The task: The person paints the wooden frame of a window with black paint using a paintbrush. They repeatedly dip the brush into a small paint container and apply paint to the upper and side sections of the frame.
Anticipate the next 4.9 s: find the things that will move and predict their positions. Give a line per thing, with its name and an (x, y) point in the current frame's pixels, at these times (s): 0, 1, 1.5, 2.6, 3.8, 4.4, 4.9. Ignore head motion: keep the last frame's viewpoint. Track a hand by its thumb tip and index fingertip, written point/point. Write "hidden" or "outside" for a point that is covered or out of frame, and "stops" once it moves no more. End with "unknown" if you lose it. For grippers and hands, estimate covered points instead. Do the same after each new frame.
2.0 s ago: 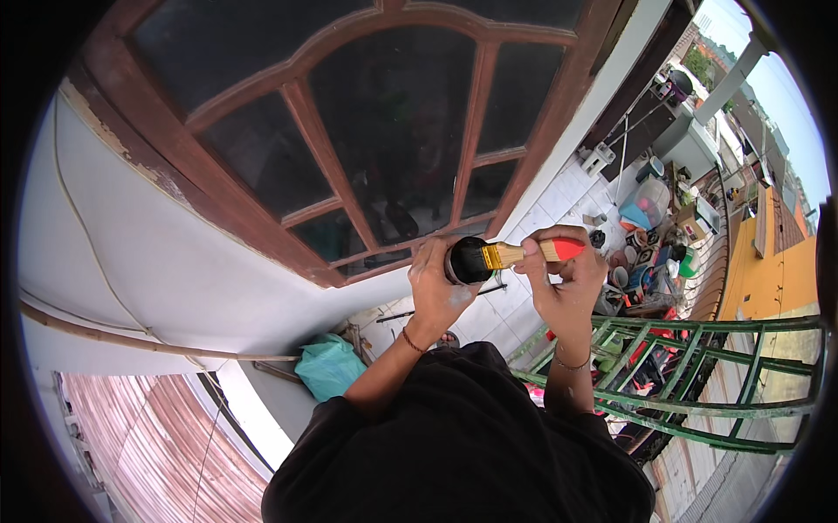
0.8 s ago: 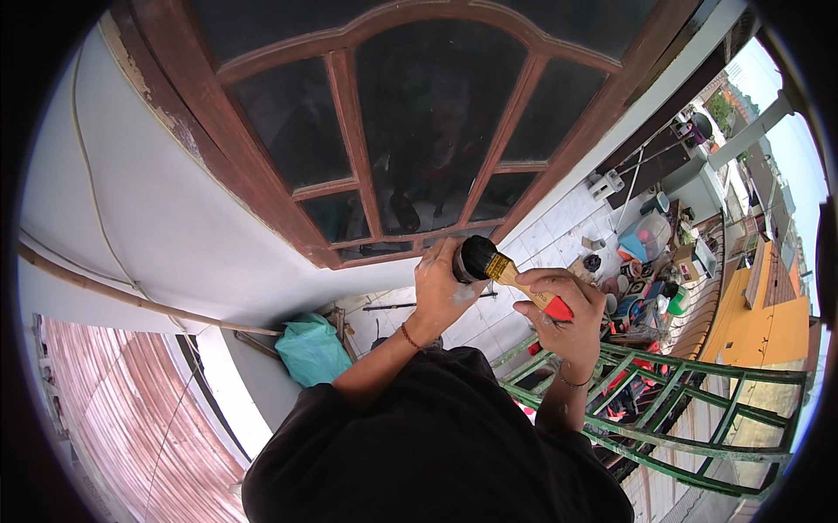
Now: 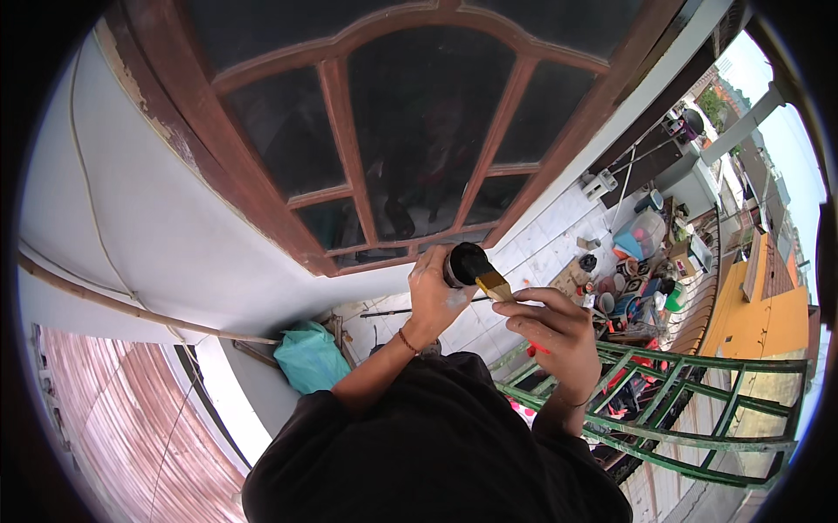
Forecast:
small container of black paint: (463, 265) (442, 255) (420, 274) (440, 265) (452, 265) (446, 257) (445, 255)
left hand: (477, 276)/(460, 251) (465, 261)/(448, 248) (445, 277)/(419, 258) (466, 271)/(445, 249) (477, 271)/(456, 250) (470, 263)/(448, 247) (466, 256)/(447, 245)

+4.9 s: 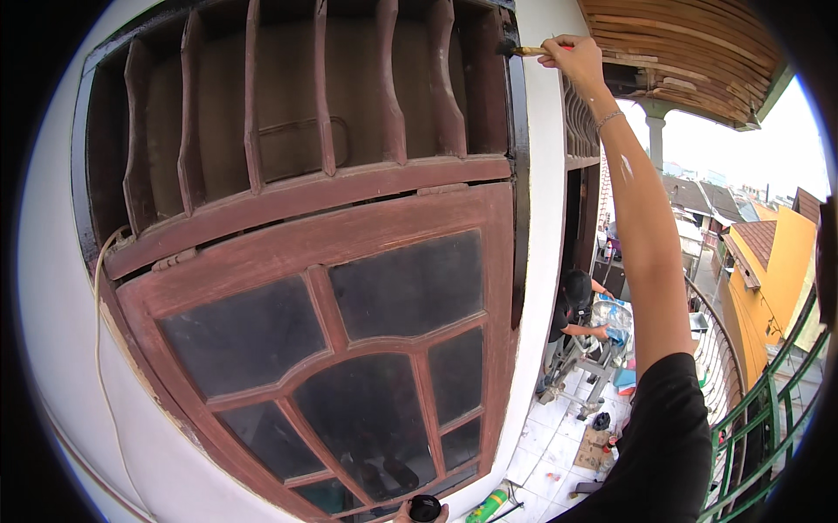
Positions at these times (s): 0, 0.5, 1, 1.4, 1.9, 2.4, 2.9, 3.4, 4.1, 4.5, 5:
paintbrush with red-tipped wooden handle: (538, 50) (549, 34) (545, 14) (536, 8) (536, 27) (549, 9) (533, 21) (538, 17) (552, 73) (536, 30) (538, 1)
left hand: (442, 505)/(424, 501) (433, 507)/(423, 503) (418, 504)/(424, 505) (440, 506)/(424, 502) (445, 507)/(429, 503) (444, 509)/(424, 503) (448, 508)/(426, 501) (456, 507)/(433, 499) (454, 506)/(433, 496) (448, 501)/(430, 490) (434, 501)/(422, 493)
right hand: (545, 36)/(545, 41) (554, 23)/(551, 29) (554, 12)/(559, 17) (538, 6)/(544, 11) (541, 15)/(545, 20) (549, 4)/(553, 14) (537, 19)/(544, 25) (540, 10)/(545, 17) (561, 61)/(564, 61) (541, 16)/(548, 21) outside

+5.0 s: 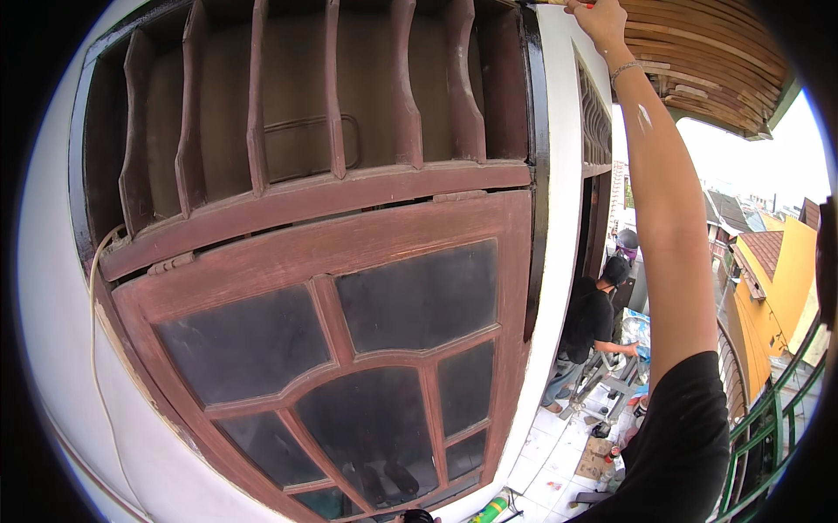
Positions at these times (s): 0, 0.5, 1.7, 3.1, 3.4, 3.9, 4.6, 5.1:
paintbrush with red-tipped wooden handle: (558, 3) (563, 33) (549, 27) (579, 518) (592, 505) (623, 308) (549, 32) (574, 67)
small container of black paint: (416, 518) (417, 520) hidden outside outside outside outside outside
left hand: (436, 513)/(424, 504) (421, 515)/(419, 513) outside/(421, 521) (444, 520)/outside (427, 517)/(443, 516) outside outside outside
right hand: outside/(571, 2) (574, 26)/(580, 32) (552, 23)/(555, 29) (585, 522)/(588, 522) (610, 510)/(603, 512) (645, 321)/(629, 315) (570, 42)/(556, 45) (588, 70)/(584, 75)

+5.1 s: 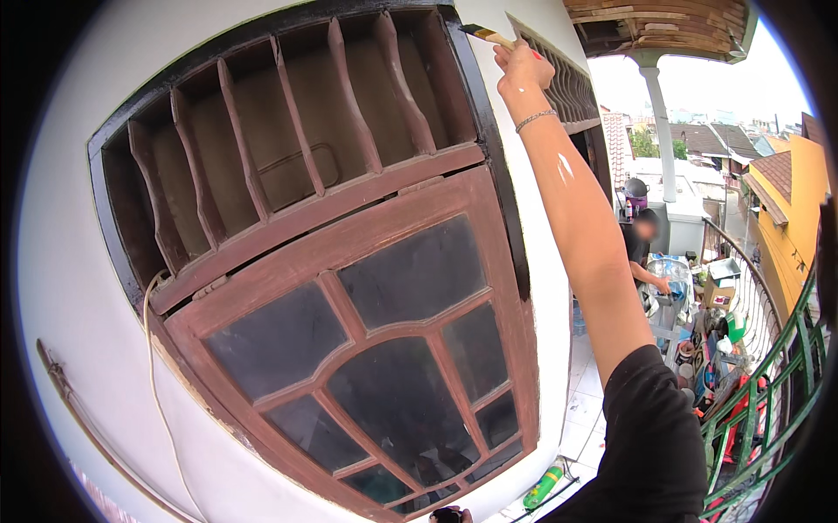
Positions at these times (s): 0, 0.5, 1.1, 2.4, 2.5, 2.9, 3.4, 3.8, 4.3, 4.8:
paintbrush with red-tipped wooden handle: (501, 42) (478, 40) (495, 38) outside (474, 12) (562, 211) (571, 478) (542, 505) (524, 506) (523, 504)
small container of black paint: (446, 516) (453, 512) (461, 506) hidden hidden (452, 517) (497, 506) (517, 499) (514, 508) (505, 507)
left hand: (468, 511)/(455, 506) (471, 509)/(457, 505) (481, 506)/(467, 501) (465, 504)/(449, 499) (466, 505)/(449, 500) (475, 510)/(463, 505) (520, 508)/(505, 498) (534, 507)/(522, 486) (528, 513)/(515, 493) (519, 511)/(506, 492)
right hand: (514, 41)/(515, 45) (495, 44)/(491, 50) (493, 30)/(498, 27) outside (482, 13)/(483, 7) (583, 221)/(581, 215) (587, 478)/(583, 478) (550, 510)/(554, 503) (525, 507)/(529, 501) (524, 504)/(529, 500)

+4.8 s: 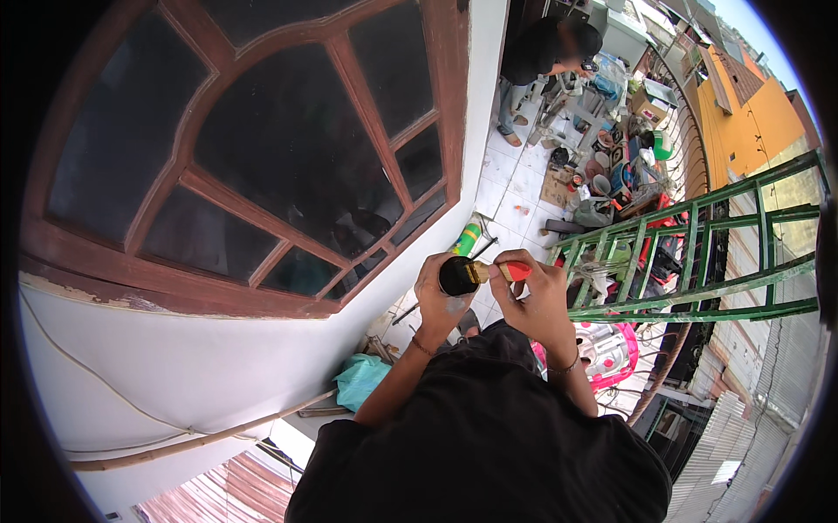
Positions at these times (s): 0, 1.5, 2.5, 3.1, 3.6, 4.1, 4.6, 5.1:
paintbrush with red-tipped wooden handle: (491, 272) (511, 241) (509, 237) (498, 249) (492, 258) (496, 256) (503, 253) (529, 156)
small container of black paint: (457, 276) (456, 256) (480, 248) (461, 247) (455, 245) (458, 248) (458, 238) (432, 256)
left hand: (474, 280)/(455, 255) (484, 260)/(464, 243) (490, 252)/(470, 227) (478, 249)/(453, 230) (477, 239)/(455, 235) (482, 250)/(459, 237) (485, 239)/(463, 230) (460, 247)/(440, 245)
right hand: (493, 272)/(499, 267) (528, 236)/(524, 240) (510, 235)/(514, 228) (511, 266)/(509, 250) (503, 282)/(496, 262) (517, 284)/(507, 266) (527, 275)/(514, 267) (543, 171)/(545, 165)

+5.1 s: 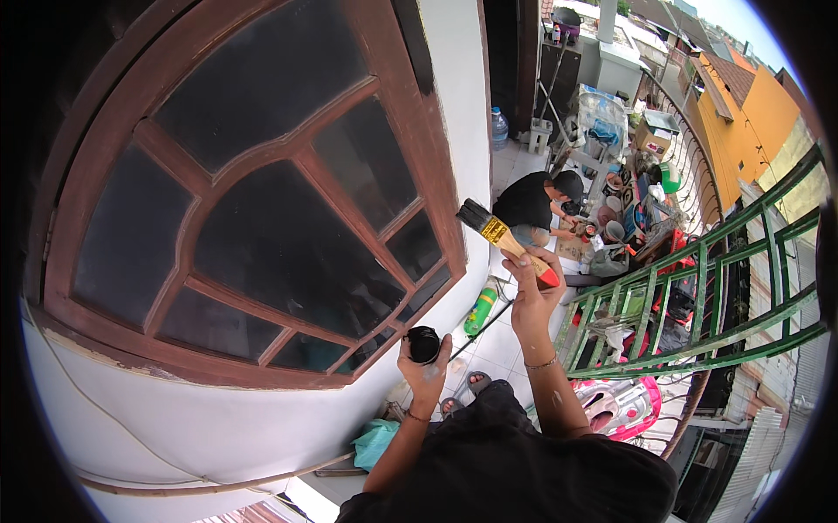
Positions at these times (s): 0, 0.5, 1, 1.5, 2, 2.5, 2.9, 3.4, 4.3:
paintbrush with red-tipped wooden handle: (508, 243) (469, 156) (459, 153) (458, 147) (457, 147) (456, 154) (463, 165) (457, 148) (457, 140)
small container of black paint: (422, 345) (402, 393) (408, 396) (410, 393) stops
left hand: (448, 336)/(429, 334) (428, 380)/(410, 376) (433, 382)/(412, 376) (434, 380)/(415, 374) stops
right hand: (522, 258)/(525, 249) (482, 166)/(483, 162) (471, 163)/(472, 160) (469, 156)/(470, 153) (470, 156)/(471, 154) (463, 152)/(465, 153) (469, 157)/(471, 156) (461, 146)/(463, 147) (463, 147)/(463, 146)

